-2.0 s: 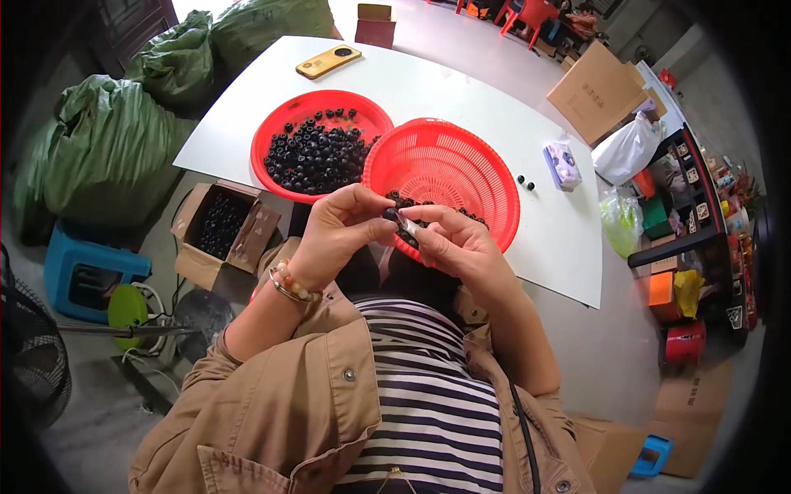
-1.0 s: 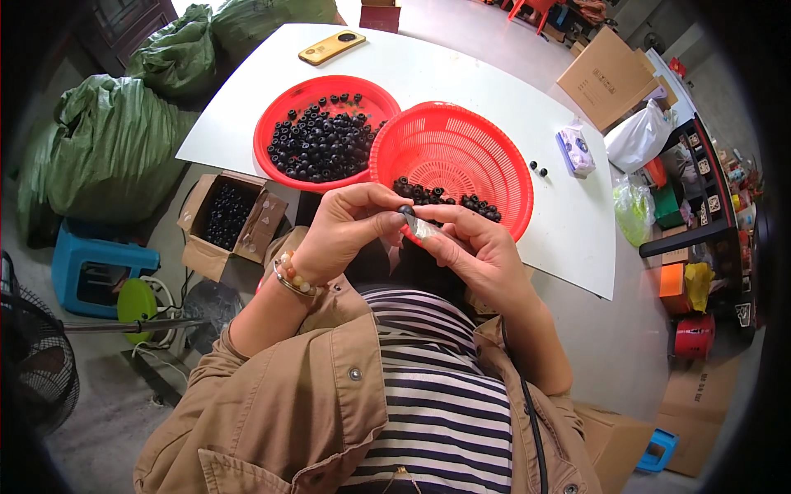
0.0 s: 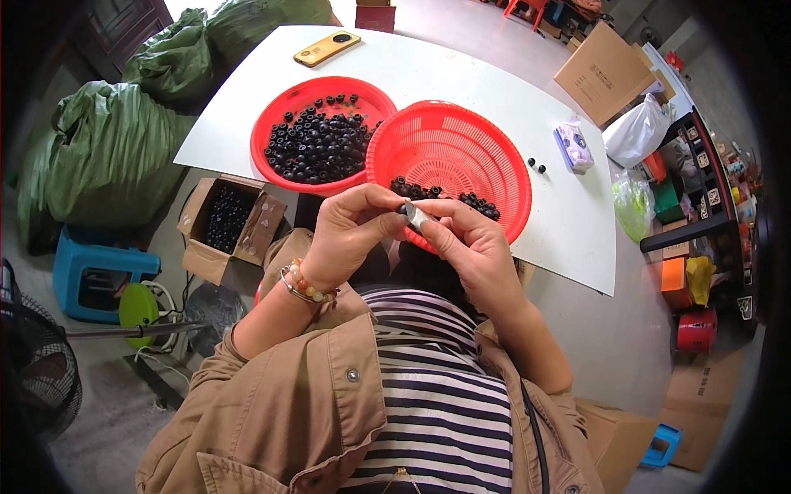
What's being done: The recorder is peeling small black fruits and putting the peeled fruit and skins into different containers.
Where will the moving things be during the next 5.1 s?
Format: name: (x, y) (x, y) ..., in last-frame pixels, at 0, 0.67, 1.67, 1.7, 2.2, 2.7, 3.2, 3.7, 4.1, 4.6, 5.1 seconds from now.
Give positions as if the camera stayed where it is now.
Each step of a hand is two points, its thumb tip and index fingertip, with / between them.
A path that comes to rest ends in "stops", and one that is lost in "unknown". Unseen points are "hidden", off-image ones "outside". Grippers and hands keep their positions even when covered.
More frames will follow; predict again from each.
small metal knife: (417, 216) (432, 201) (414, 215) (414, 215) (440, 209) (448, 167) (444, 177) (438, 180) (445, 161) (436, 198) (435, 208)
small black fruit: (403, 210) (406, 207) (399, 202) (399, 202) (404, 206) (392, 191) hidden hidden hidden hidden hidden
left hand: (402, 216)/(403, 204) (399, 212)/(400, 202) (395, 207)/(398, 198) (396, 207)/(398, 198) (400, 213)/(401, 203) (385, 197)/(391, 188) (325, 155)/(326, 140) (368, 177)/(374, 173) (388, 193)/(394, 190) (388, 201)/(404, 206) (383, 212)/(400, 214)
right hand: (429, 226)/(413, 207) (434, 209)/(419, 208) (426, 230)/(413, 205) (426, 230)/(413, 204) (450, 194)/(427, 205) (431, 171)/(428, 168) (451, 186)/(443, 186) (449, 189)/(446, 183) (429, 174)/(426, 172) (402, 212)/(399, 197) (402, 226)/(401, 206)

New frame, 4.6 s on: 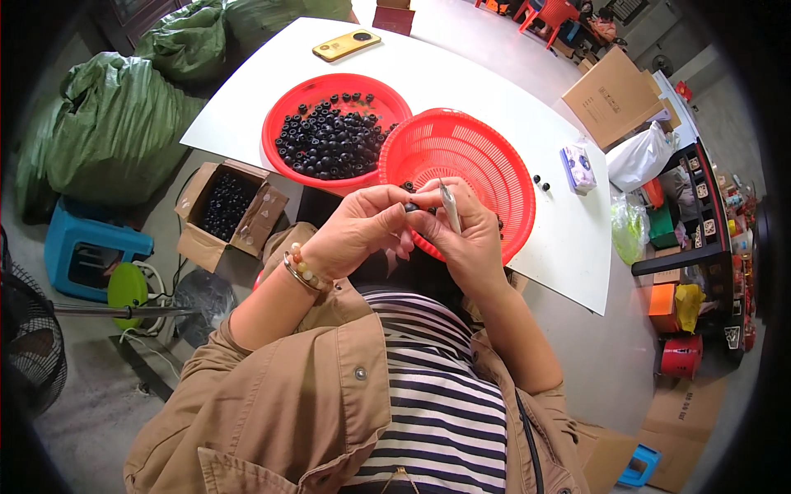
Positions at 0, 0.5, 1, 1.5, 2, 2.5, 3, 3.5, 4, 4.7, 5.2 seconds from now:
small metal knife: (450, 206) (449, 216) (421, 225) (421, 226) (418, 218) (416, 215) (431, 213) (418, 219) (422, 219) (418, 227) (418, 229)
left hand: (402, 204)/(416, 210) (396, 214)/(412, 218) (394, 210)/(402, 202) (399, 214)/(403, 204) (403, 213)/(403, 203) (401, 210)/(402, 198) (398, 209)/(402, 199) (400, 208)/(403, 198) (399, 213)/(402, 200) (387, 192)/(405, 211) (387, 193)/(403, 214)
right hand: (415, 217)/(413, 202) (415, 231)/(415, 211) (429, 242)/(424, 212) (428, 242)/(424, 214) (429, 234)/(418, 212) (422, 226)/(414, 209) (440, 224)/(424, 209) (425, 237)/(419, 209) (430, 229)/(419, 207) (426, 243)/(418, 208) (426, 244)/(419, 211)

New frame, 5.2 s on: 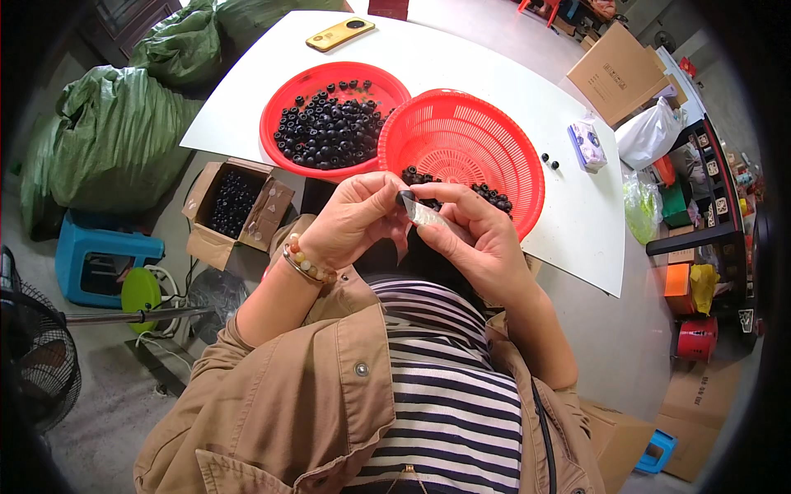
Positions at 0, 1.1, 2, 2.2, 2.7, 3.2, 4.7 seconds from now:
small metal knife: (420, 214) (439, 170) (449, 163) (446, 169) (446, 171) (429, 201) (431, 195)
small black fruit: hidden hidden (426, 181) (423, 191) (413, 185) (415, 190) (414, 194)
left hand: (386, 178)/(405, 200) (313, 126)/(321, 111) (417, 200)/(420, 163) (419, 199)/(427, 179) (411, 194)/(412, 182) (411, 199)/(414, 183) (413, 203)/(415, 189)
right hand: (429, 229)/(420, 195) (443, 179)/(432, 169) (437, 175)/(433, 186) (437, 179)/(434, 192) (453, 173)/(433, 171) (442, 215)/(428, 189) (445, 200)/(427, 194)

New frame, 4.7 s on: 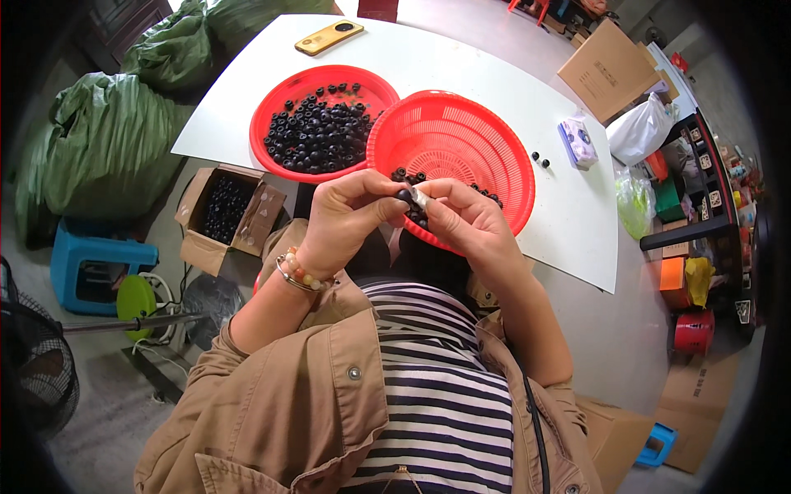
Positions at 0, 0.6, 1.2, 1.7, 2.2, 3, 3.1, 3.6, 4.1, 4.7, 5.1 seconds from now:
small metal knife: (419, 198) (434, 176) (429, 162) (412, 165) (431, 171) (441, 206) (441, 208) (429, 206) (420, 218) stops
small black fruit: hidden hidden hidden hidden (402, 191) (403, 197) (403, 198) (404, 203) (403, 203) (405, 208) (400, 200)
left hand: (401, 205)/(404, 192) (398, 204)/(403, 190) (301, 139)/(302, 127) (323, 147)/(328, 142) (396, 203)/(396, 186) (408, 232)/(401, 222) (408, 233)/(402, 222) (399, 206)/(405, 191) (397, 206)/(404, 194) (401, 214)/(403, 201) (394, 205)/(401, 194)
right hand: (433, 202)/(416, 196) (421, 184)/(418, 180) (435, 173)/(428, 170) (429, 176)/(431, 172) (414, 192)/(427, 187) (423, 228)/(424, 227) (423, 228)/(426, 229) (448, 216)/(428, 193) (433, 235)/(417, 206) stops

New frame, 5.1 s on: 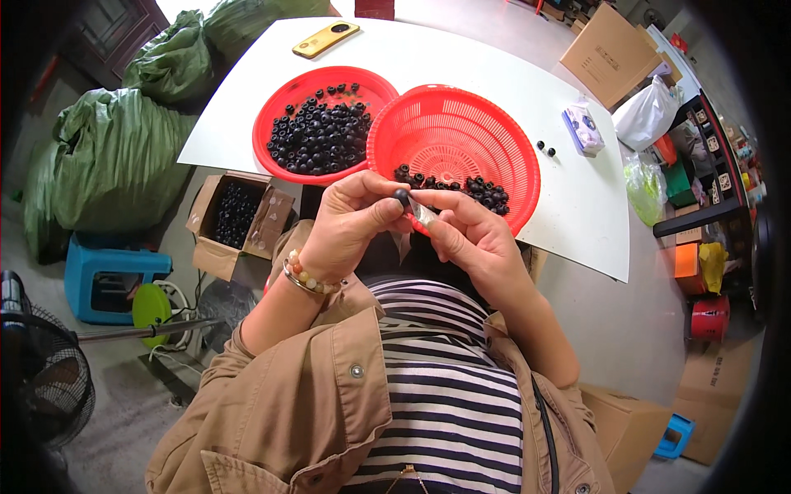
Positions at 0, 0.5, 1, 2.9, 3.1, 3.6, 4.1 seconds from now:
small metal knife: (420, 212) (420, 214) (425, 210) (407, 211) (408, 212) (410, 201) (433, 188)
small black fruit: (400, 196) (403, 199) (406, 202) (386, 195) (389, 195) (392, 194) (385, 186)
left hand: (394, 202)/(401, 190) (400, 204)/(403, 192) (404, 210)/(405, 198) (385, 204)/(386, 187) (386, 205)/(387, 189) (391, 203)/(390, 189) (382, 190)/(385, 179)
right hand: (434, 225)/(416, 200) (430, 229)/(416, 202) (437, 219)/(419, 203) (422, 228)/(406, 195) (421, 229)/(406, 197) (424, 213)/(404, 193) (447, 187)/(423, 190)

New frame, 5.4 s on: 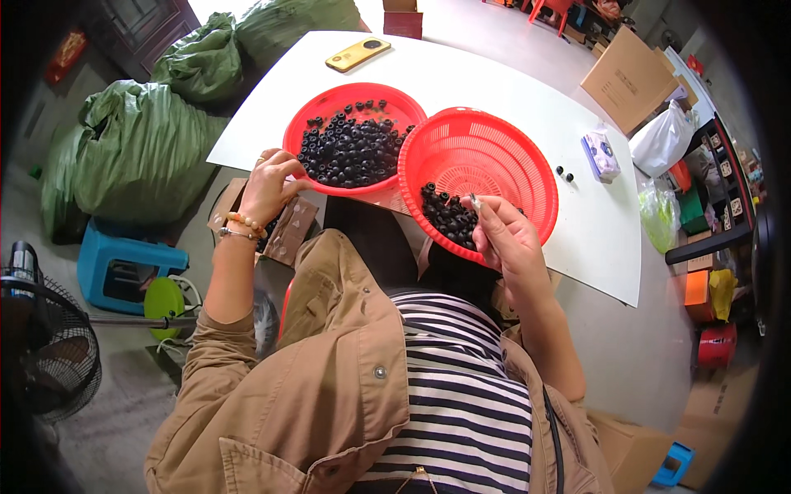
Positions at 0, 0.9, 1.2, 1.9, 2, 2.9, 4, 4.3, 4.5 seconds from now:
small metal knife: (476, 205) (482, 211) (481, 209) (475, 208) (475, 207) (511, 192) (476, 155) (475, 194) (462, 203)
round red tray of black fruits: (355, 140) (348, 145) (350, 142) (349, 147) (352, 149) (361, 149) (367, 150) stops
small black fruit: hidden hidden hidden hidden hidden hidden hidden (444, 206) (427, 219)
left hand: (307, 185)/(299, 174) (375, 170)/(372, 168) (280, 171)/(293, 159) (370, 206)/(347, 200) (392, 200)/(372, 194) (364, 207)/(352, 206) (433, 237)/(441, 212) (437, 223)/(438, 193) (429, 230)/(433, 209)
right hand: (483, 207)/(469, 207) (488, 210)/(472, 207) (488, 209)/(472, 206) (484, 210)/(469, 208) (482, 210)/(467, 209) (494, 197)/(491, 181) (464, 174)/(475, 175) (447, 209)/(456, 216) (434, 216)/(438, 225)

